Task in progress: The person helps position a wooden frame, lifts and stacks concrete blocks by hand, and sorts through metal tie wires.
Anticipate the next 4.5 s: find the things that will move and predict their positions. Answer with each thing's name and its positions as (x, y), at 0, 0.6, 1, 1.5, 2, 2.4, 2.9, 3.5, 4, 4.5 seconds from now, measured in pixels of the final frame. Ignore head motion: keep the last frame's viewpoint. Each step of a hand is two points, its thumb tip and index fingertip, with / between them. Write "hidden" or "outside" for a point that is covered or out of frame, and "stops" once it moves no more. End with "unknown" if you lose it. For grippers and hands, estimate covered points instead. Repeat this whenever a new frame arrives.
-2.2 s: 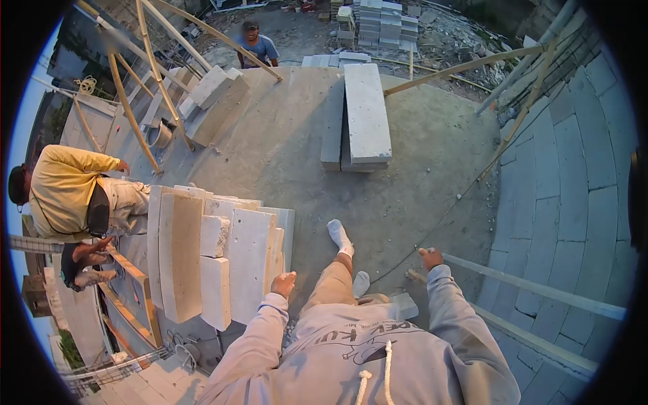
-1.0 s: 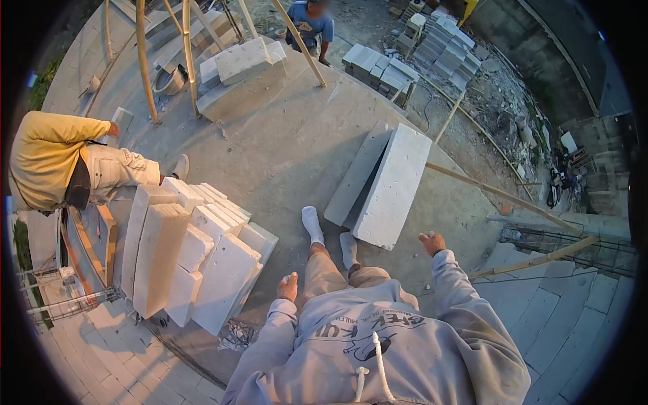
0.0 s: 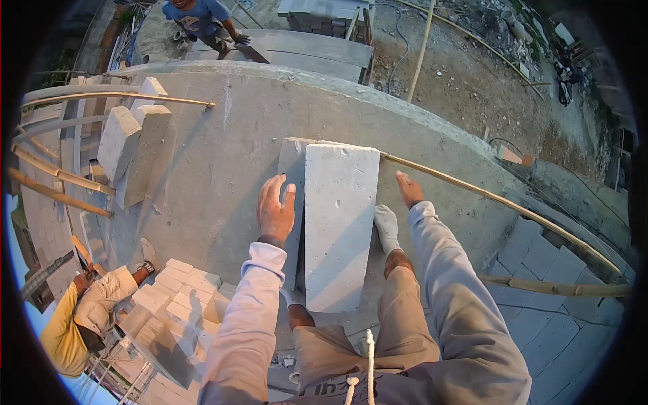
stack of long white concrete blocks: (340, 223) (341, 214) (335, 236) (341, 276) (338, 273) (331, 296) (299, 312) stops
long grey concrete block with holes: (294, 177) (294, 177) (294, 177) (294, 177) (294, 177) (294, 177) (294, 177) (313, 212) (311, 218) (291, 314)
left hand: (291, 188)/(282, 178) (349, 143)/(340, 148) (343, 186)/(337, 189) (345, 252)/(343, 250) (340, 263)/(338, 261) (340, 291)/(338, 287) (225, 289)/(228, 289) (254, 293)/(273, 301) (273, 280)/(284, 283) (264, 360)/(269, 355)
right hand: (399, 174)/(399, 174) (355, 154)/(351, 149) (353, 184)/(350, 183) (350, 236)/(350, 229) (332, 237)/(339, 228) (334, 265)/(342, 259) (345, 203)/(363, 200) (285, 139)/(299, 138) (281, 150)/(290, 154) (290, 274)/(299, 262)

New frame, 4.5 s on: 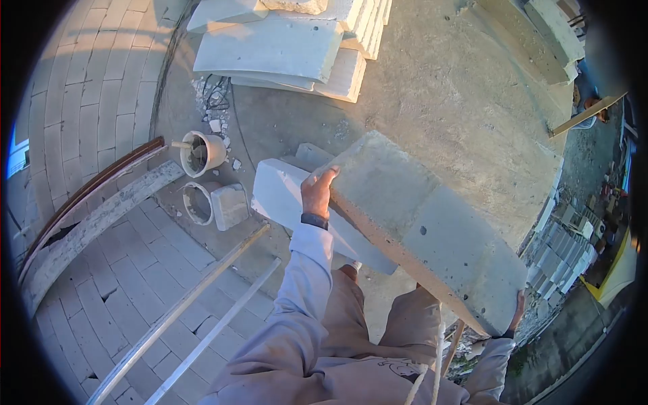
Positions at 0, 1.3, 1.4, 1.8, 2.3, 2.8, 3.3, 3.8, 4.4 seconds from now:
long grey concrete block with holes: (425, 228) (315, 219) (314, 223) (307, 216) stops
short rough concrete block: (555, 28) (555, 28) (555, 28) (555, 28) (555, 28) (555, 28) (552, 29) (549, 31) (541, 32)
left hand: (332, 169)/(329, 170) (284, 236)/(293, 240) (292, 248)/(299, 251) (359, 257)/(356, 254) (514, 210)/(504, 209) (513, 26)/(508, 30) (534, 58)/(528, 66) (547, 31)/(530, 26) (545, 22)/(536, 2)
right hand: (523, 291)/(512, 281) (359, 290)/(374, 281) (365, 298)/(376, 288) (496, 326)/(499, 320) (536, 301)/(531, 303) (614, 136)/(607, 142) (571, 26)/(573, 26) (569, 31)/(564, 28) (556, 26)/(544, 9)

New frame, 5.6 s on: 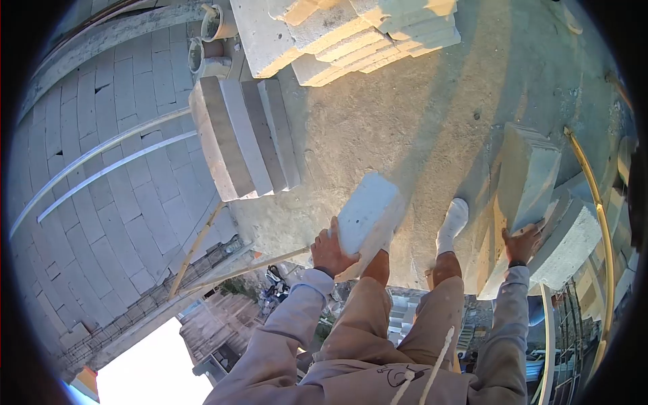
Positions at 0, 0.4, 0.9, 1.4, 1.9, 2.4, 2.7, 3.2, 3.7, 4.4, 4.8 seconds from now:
short rough concrete block: (369, 218) (287, 254) (248, 272) (242, 286) (213, 266) (198, 249) (162, 213) (164, 122) (192, 118) (172, 125) (172, 125)
long pitted concrete block: (521, 197) (444, 194) (192, 196) (163, 166) (188, 140) (192, 138) (197, 175) stops
left hand: (357, 256)/(333, 219) (284, 285)/(256, 265) (242, 290)/(231, 281) (229, 297)/(236, 305) (197, 276)/(203, 285) (182, 262)/(184, 268) (144, 231)/(146, 228) (145, 143)/(148, 134) (172, 138)/(173, 136) (161, 119)/(156, 112) (186, 102)/(190, 104)
right hand: (510, 230)/(546, 219) (442, 257)/(485, 218) (197, 216)/(176, 171) (153, 161)/(158, 136) (173, 137)/(193, 120) (178, 129)/(197, 117) (188, 120)/(202, 103) (182, 75)/(202, 61) (172, 152)/(192, 149) (210, 216)/(235, 224) (288, 264)/(297, 266)

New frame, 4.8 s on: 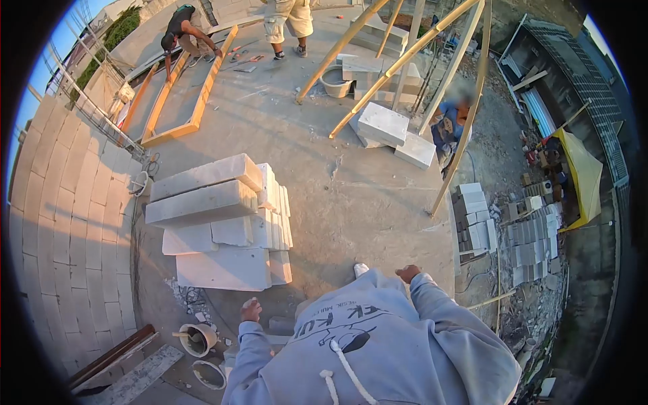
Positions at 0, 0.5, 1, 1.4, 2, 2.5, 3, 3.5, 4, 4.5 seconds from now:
pair of short white concrete blocks: (383, 125) (383, 125) (383, 125) (385, 123) (384, 132) (370, 145) (309, 130) (279, 228) (218, 282) (204, 272)
left hand: (255, 301)/(257, 304) (307, 228)/(308, 237) (320, 131)/(319, 137) (356, 136)/(359, 147) (371, 139)/(378, 135) (353, 162)/(364, 169) (277, 152)/(285, 152) (265, 261)/(268, 251) (220, 306)/(227, 295) (217, 305)/(225, 299)
right hand: (395, 273)/(402, 275) (425, 227)/(429, 235) (423, 165)/(430, 171) (408, 116)/(412, 117) (387, 115)/(386, 120) (380, 130)/(375, 137) (312, 97)/(306, 108) (269, 191)/(270, 205) (210, 256)/(219, 265) (218, 256)/(227, 250)

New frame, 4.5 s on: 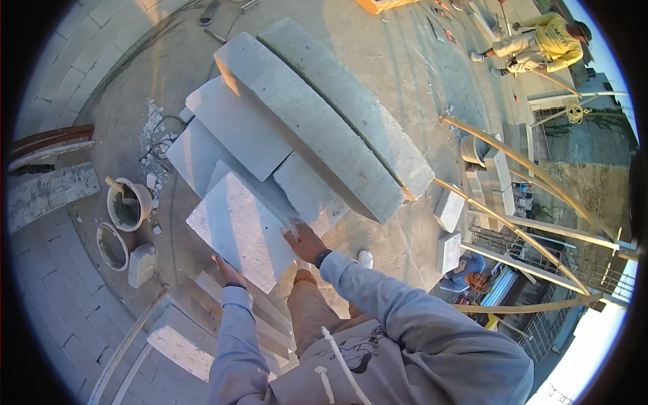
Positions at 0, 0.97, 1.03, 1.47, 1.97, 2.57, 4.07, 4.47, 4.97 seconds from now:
pair of short white concrete blocks: (243, 230) (259, 235) stops
short white concrete block: (450, 208) (450, 208) (450, 208) (450, 208) (448, 210) (436, 227) (441, 241) (442, 246) (402, 303)
short white concrete block: (449, 252) (449, 252) (449, 252) (449, 252) (449, 252) (447, 251) (454, 261) (464, 261) (450, 274)
left hand: (212, 256)/(220, 246) (448, 246)/(439, 246) (452, 244)/(442, 244) (454, 207)/(442, 204) (449, 207)/(443, 203) (436, 228)/(422, 225) (440, 243)/(424, 245) (439, 249)/(417, 254) (395, 314)/(371, 310)
right hand: (284, 232)/(291, 221) (438, 298)/(435, 298) (448, 294)/(443, 296) (460, 241)/(458, 243) (453, 218)/(451, 219) (455, 236)/(458, 234) (463, 266)/(470, 260) (475, 266)/(482, 259) (459, 289)/(471, 280)

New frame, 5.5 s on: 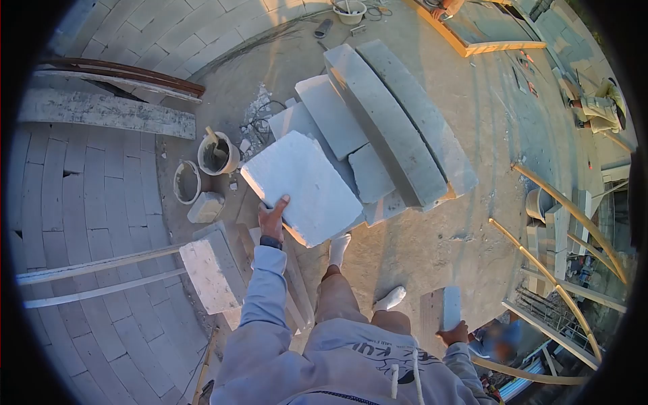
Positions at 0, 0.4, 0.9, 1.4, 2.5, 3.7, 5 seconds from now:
short white concrete block: (302, 188) (292, 177) (274, 171) (290, 140) hidden hidden hidden
short white concrete block: (441, 314) (403, 270) (287, 173) (271, 176) (306, 188) stops
left hand: (287, 200)/(276, 196) (275, 189)/(271, 197) (244, 185)/(266, 184) (238, 185)/(257, 175) (262, 159)/(260, 162) (325, 203)/(297, 192) (398, 273)/(389, 262)
right hand: (439, 334)/(461, 324) (407, 292)/(433, 280) (315, 196)/(336, 171) (292, 171)/(315, 154) (402, 276)/(414, 279) (434, 335)/(428, 341) (450, 344)/(444, 346)

